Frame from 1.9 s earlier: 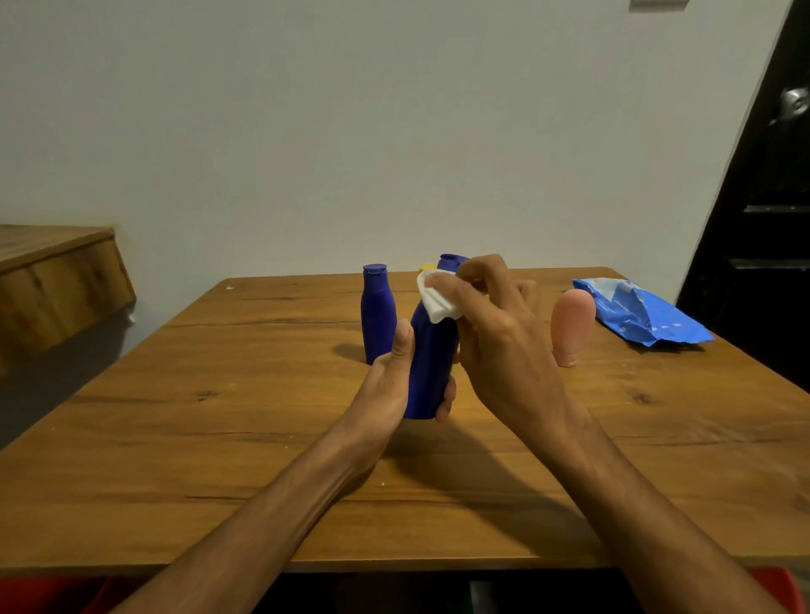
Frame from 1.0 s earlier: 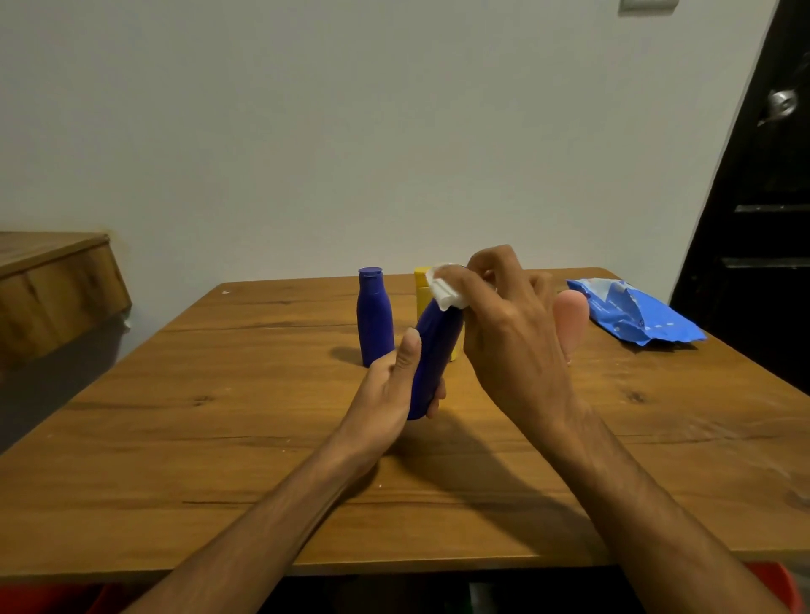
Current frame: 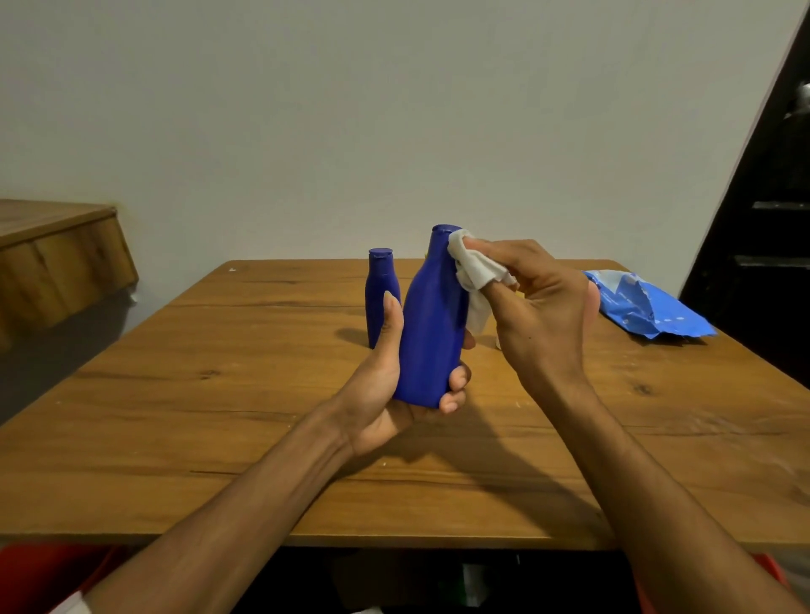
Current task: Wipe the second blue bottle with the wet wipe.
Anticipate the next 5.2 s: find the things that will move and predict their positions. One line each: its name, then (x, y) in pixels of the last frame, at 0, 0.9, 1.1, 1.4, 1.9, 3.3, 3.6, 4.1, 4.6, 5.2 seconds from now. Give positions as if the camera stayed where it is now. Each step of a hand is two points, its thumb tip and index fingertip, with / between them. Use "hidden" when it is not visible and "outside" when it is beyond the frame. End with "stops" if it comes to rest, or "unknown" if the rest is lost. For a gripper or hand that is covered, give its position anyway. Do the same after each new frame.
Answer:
large blue bottle: (433, 323) (436, 323) (434, 322) (433, 322) (438, 324) (399, 298) (396, 294) (371, 283) (357, 291) (365, 300)
white wet wipe: (476, 271) (487, 261) (479, 267) (464, 276) (464, 273) (437, 308) (428, 321) (415, 338) (425, 310) (395, 334)
left hand: (401, 293)/(478, 346) (406, 299)/(475, 347) (405, 300)/(473, 342) (407, 299)/(470, 345) (409, 301)/(479, 345) (366, 280)/(436, 295) (357, 275)/(417, 290) (342, 258)/(409, 284) (326, 254)/(392, 276) (348, 262)/(412, 284)
right hand: (473, 260)/(471, 233) (481, 250)/(479, 245) (470, 259)/(477, 252) (468, 268)/(465, 245) (467, 274)/(466, 242) (433, 309)/(430, 299) (428, 332)/(422, 305) (417, 350)/(395, 322) (421, 316)/(419, 284) (401, 339)/(398, 312)

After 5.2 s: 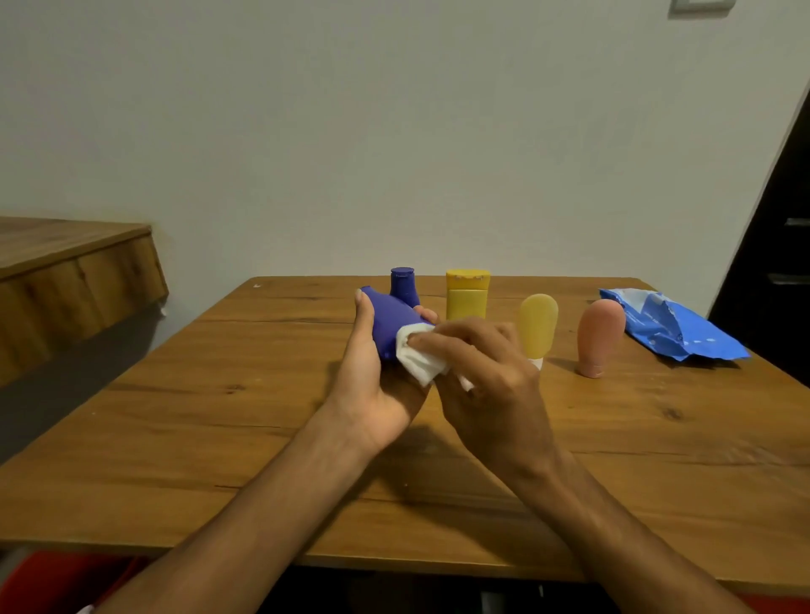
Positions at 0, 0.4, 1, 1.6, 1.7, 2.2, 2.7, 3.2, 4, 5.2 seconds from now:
large blue bottle: (389, 319) (392, 325) (393, 325) (392, 319) (391, 324) (395, 318) (399, 312) (407, 298) (439, 298) (420, 319)
white wet wipe: (419, 354) (425, 352) (415, 362) (414, 357) (436, 340) (411, 361) (465, 321) (432, 351) (449, 352) (436, 349)
left hand: (373, 283)/(435, 304) (379, 290)/(441, 311) (379, 294)/(442, 316) (374, 288)/(439, 308) (371, 288)/(431, 307) (374, 289)/(439, 309) (382, 284)/(429, 304) (376, 289)/(442, 306) (438, 318)/(458, 330) (357, 282)/(450, 303)
right hand: (425, 360)/(422, 333) (425, 355)/(426, 331) (422, 368)/(417, 344) (425, 361)/(420, 336) (437, 346)/(437, 320) (421, 363)/(414, 338) (463, 324)/(462, 290) (426, 361)/(427, 323) (440, 353)/(432, 323) (431, 364)/(423, 329)

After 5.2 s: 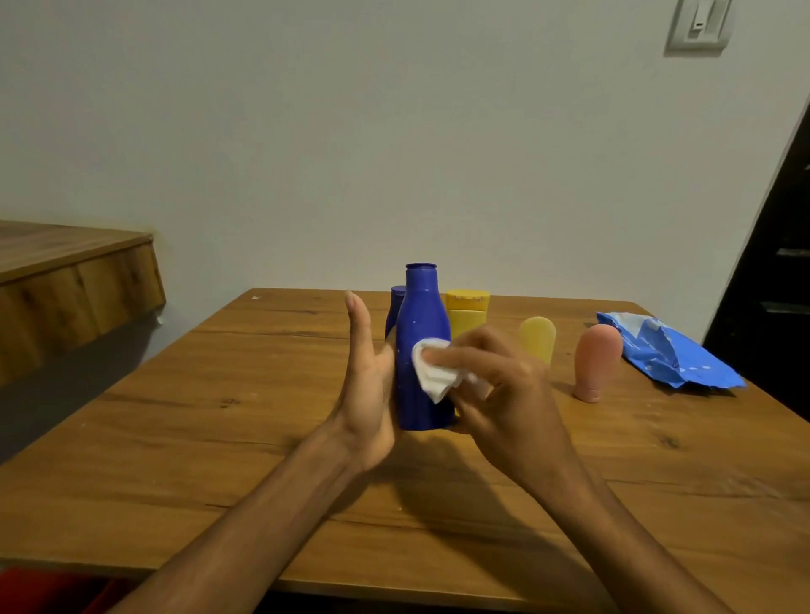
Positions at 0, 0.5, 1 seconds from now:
large blue bottle: (420, 339) (437, 339) (434, 341)
white wet wipe: (435, 370) (415, 387) (413, 381)
left hand: (359, 301)/(450, 323) (384, 305)/(466, 344) (389, 309)/(461, 360)
right hand: (431, 385)/(423, 350) (415, 415)/(414, 371) (418, 403)/(414, 364)

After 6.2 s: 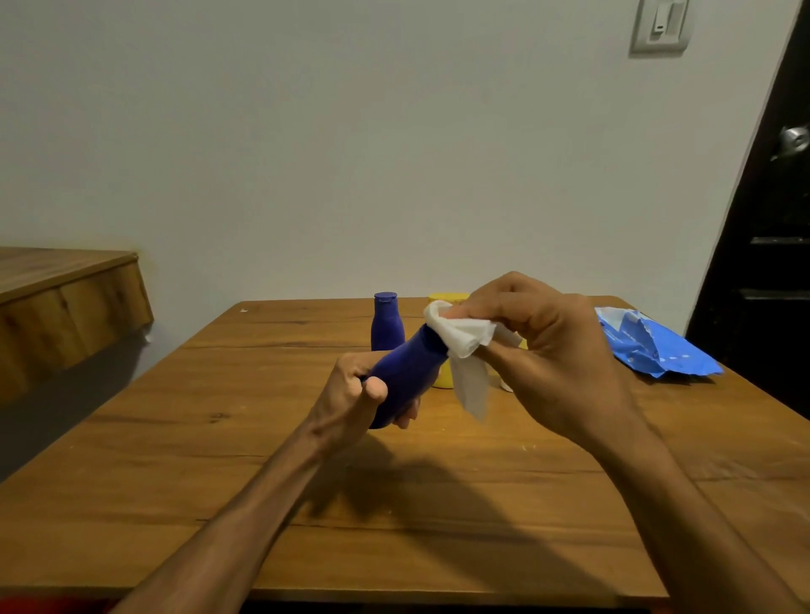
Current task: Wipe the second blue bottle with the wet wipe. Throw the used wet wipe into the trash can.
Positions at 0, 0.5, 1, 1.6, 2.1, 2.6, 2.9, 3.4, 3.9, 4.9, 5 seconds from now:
large blue bottle: hidden hidden (378, 353) (321, 325) (322, 336) (323, 343) stops
white wet wipe: (463, 342) (464, 339) (460, 333) (329, 382) (315, 382) (318, 387) (315, 389) (322, 393) (415, 412) outside outside
right hand: (448, 331)/(440, 306) (449, 325)/(444, 300) (455, 317)/(458, 309) (334, 373)/(336, 365) (321, 375)/(326, 368) (327, 379)/(329, 370) (322, 380)/(325, 372) (326, 381)/(330, 369) (395, 381)/(401, 375) outside outside

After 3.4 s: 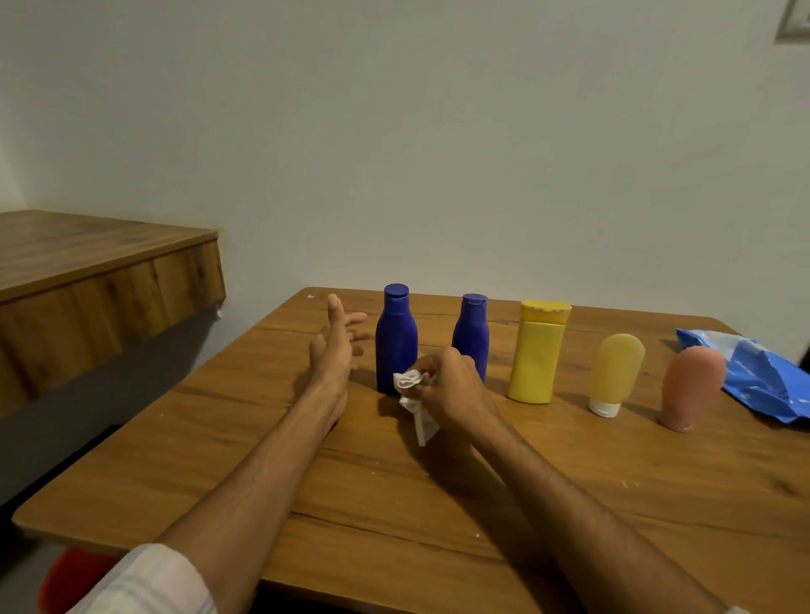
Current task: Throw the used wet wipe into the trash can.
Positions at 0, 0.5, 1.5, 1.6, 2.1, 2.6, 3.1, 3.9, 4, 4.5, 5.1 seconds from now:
white wet wipe: (415, 398) (539, 439) outside outside outside outside outside hidden hidden hidden hidden
pink squeeze bottle: (691, 386) (691, 386) (691, 386) (691, 386) (691, 386) (691, 386) (691, 387) (641, 309) (634, 304) (622, 316) (622, 314)
left hand: (332, 295)/(369, 316) (524, 347)/(518, 357) outside outside outside outside (696, 355)/(685, 325) (646, 281)/(644, 268) (639, 277)/(637, 266) (619, 289)/(617, 286) (616, 287)/(614, 279)
right hand: (403, 380)/(405, 368) (483, 391)/(489, 385) outside outside outside outside (702, 367)/(698, 339) (655, 286)/(650, 279) (646, 282)/(643, 275) (638, 294)/(627, 289) (638, 295)/(634, 280)

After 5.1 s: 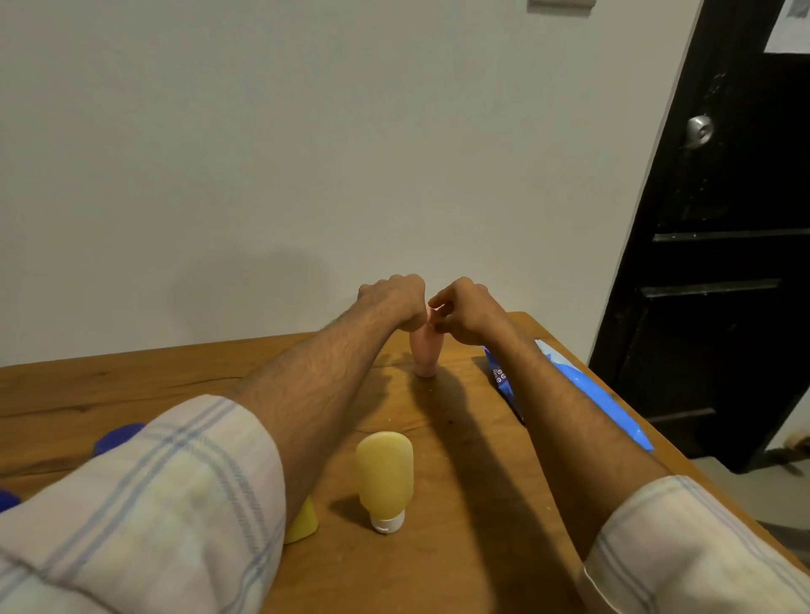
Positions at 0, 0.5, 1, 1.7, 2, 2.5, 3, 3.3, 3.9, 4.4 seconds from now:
pale yellow squeeze bottle with white cap: (385, 479) (385, 479) (384, 477) (365, 356) (361, 337) (362, 350) stops
left hand: (411, 316)/(410, 303) (389, 325)/(395, 308) (376, 466)/(362, 427) (361, 328)/(354, 320) (353, 311)/(347, 306) (355, 328)/(349, 324) (355, 329)/(349, 319) (348, 320)/(341, 302) (270, 327)/(270, 325) (234, 442)/(248, 411)
right hand: (437, 321)/(434, 300) (442, 334)/(431, 311) (414, 463)/(401, 427) (376, 328)/(371, 316) (370, 307)/(365, 299) (366, 322)/(363, 315) (371, 330)/(366, 316) (372, 318)/(369, 294) (270, 322)/(300, 323) (267, 440)/(274, 402)

